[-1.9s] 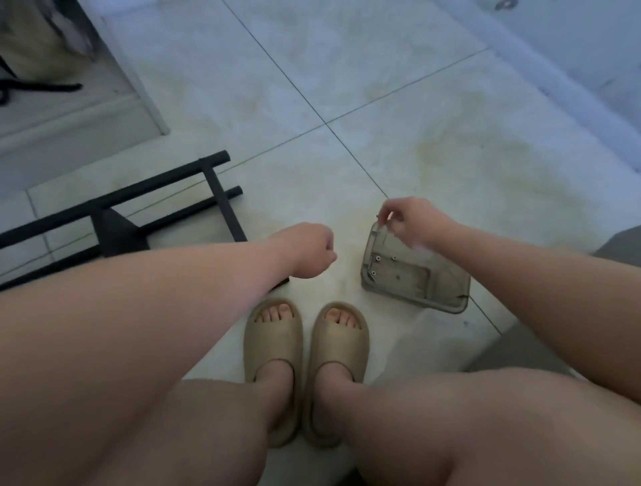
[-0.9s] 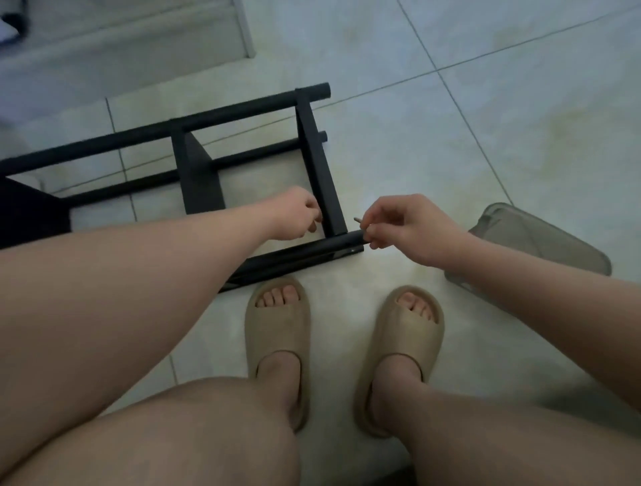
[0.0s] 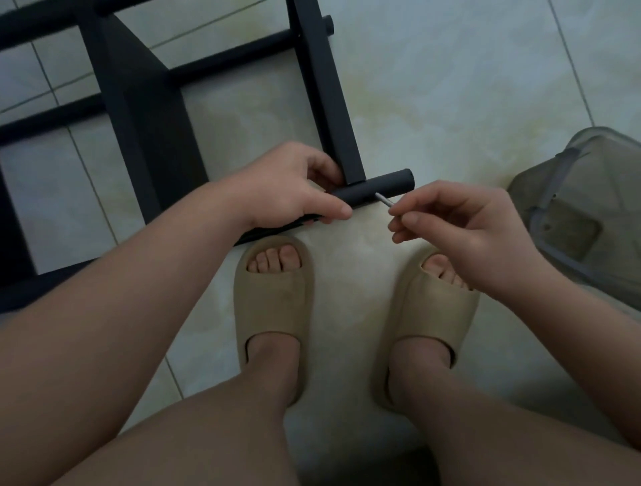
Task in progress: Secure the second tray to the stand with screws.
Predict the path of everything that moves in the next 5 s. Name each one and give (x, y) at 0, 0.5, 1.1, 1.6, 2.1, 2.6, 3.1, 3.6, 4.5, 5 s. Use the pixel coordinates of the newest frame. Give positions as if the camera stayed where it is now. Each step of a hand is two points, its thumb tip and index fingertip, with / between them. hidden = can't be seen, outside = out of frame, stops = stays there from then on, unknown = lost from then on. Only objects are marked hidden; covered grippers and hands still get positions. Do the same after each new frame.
black metal stand with trays: (146, 125) (152, 115) (154, 112) (153, 111) (153, 111) (153, 110) (154, 111) stops
silver screw: (385, 200) (385, 186) (381, 179) stops
left hand: (351, 213)/(349, 192) (361, 188)/(367, 170) (360, 187)/(365, 170) (355, 187)/(364, 173) (350, 184)/(366, 171) (351, 185)/(366, 172) (350, 185)/(364, 172) (355, 173)/(363, 171) (365, 138)/(361, 172) (366, 135)/(363, 170)
right hand: (405, 219)/(395, 210) (406, 206)/(396, 200) (393, 195)/(384, 188) (384, 191)/(391, 187) (382, 193)/(388, 192) (383, 191)/(392, 191) (386, 188)/(394, 186) (381, 190)/(387, 188) (381, 184)/(386, 187) (380, 181)/(386, 185)

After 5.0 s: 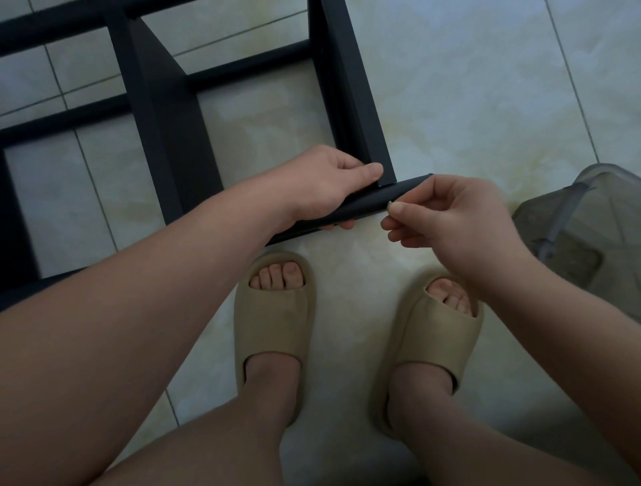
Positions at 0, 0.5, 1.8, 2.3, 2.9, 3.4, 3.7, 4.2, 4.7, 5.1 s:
black metal stand with trays: (167, 124) (169, 126) (172, 109) (172, 109) (172, 109) (172, 109) (178, 117) (216, 116) (223, 105) (225, 101)
small silver nut: hidden hidden (571, 228) (558, 234) outside hidden hidden hidden hidden (348, 165)
left hand: (381, 161)/(375, 195) (377, 167)/(366, 187) (554, 241)/(545, 223) (552, 238)/(549, 228) (558, 122)/(558, 174) (342, 104)/(349, 131) (358, 114)/(355, 139) (399, 160)/(394, 174) (347, 176)/(380, 170) (346, 177)/(376, 160)
right hand: (392, 207)/(399, 212) (391, 201)/(412, 208) (573, 240)/(567, 217) (567, 240)/(560, 236) outside (410, 169)/(400, 139) (379, 214)/(376, 146) (389, 266)/(408, 202) (384, 258)/(401, 118) (381, 254)/(397, 122)

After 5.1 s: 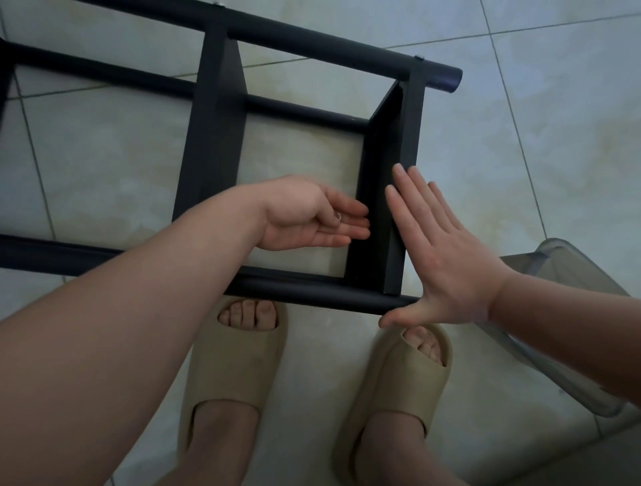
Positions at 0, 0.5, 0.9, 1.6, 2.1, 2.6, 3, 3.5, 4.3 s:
left hand: (335, 227)/(366, 215) (356, 231)/(360, 231) (366, 253)/(375, 247) (374, 277)/(380, 282) stops

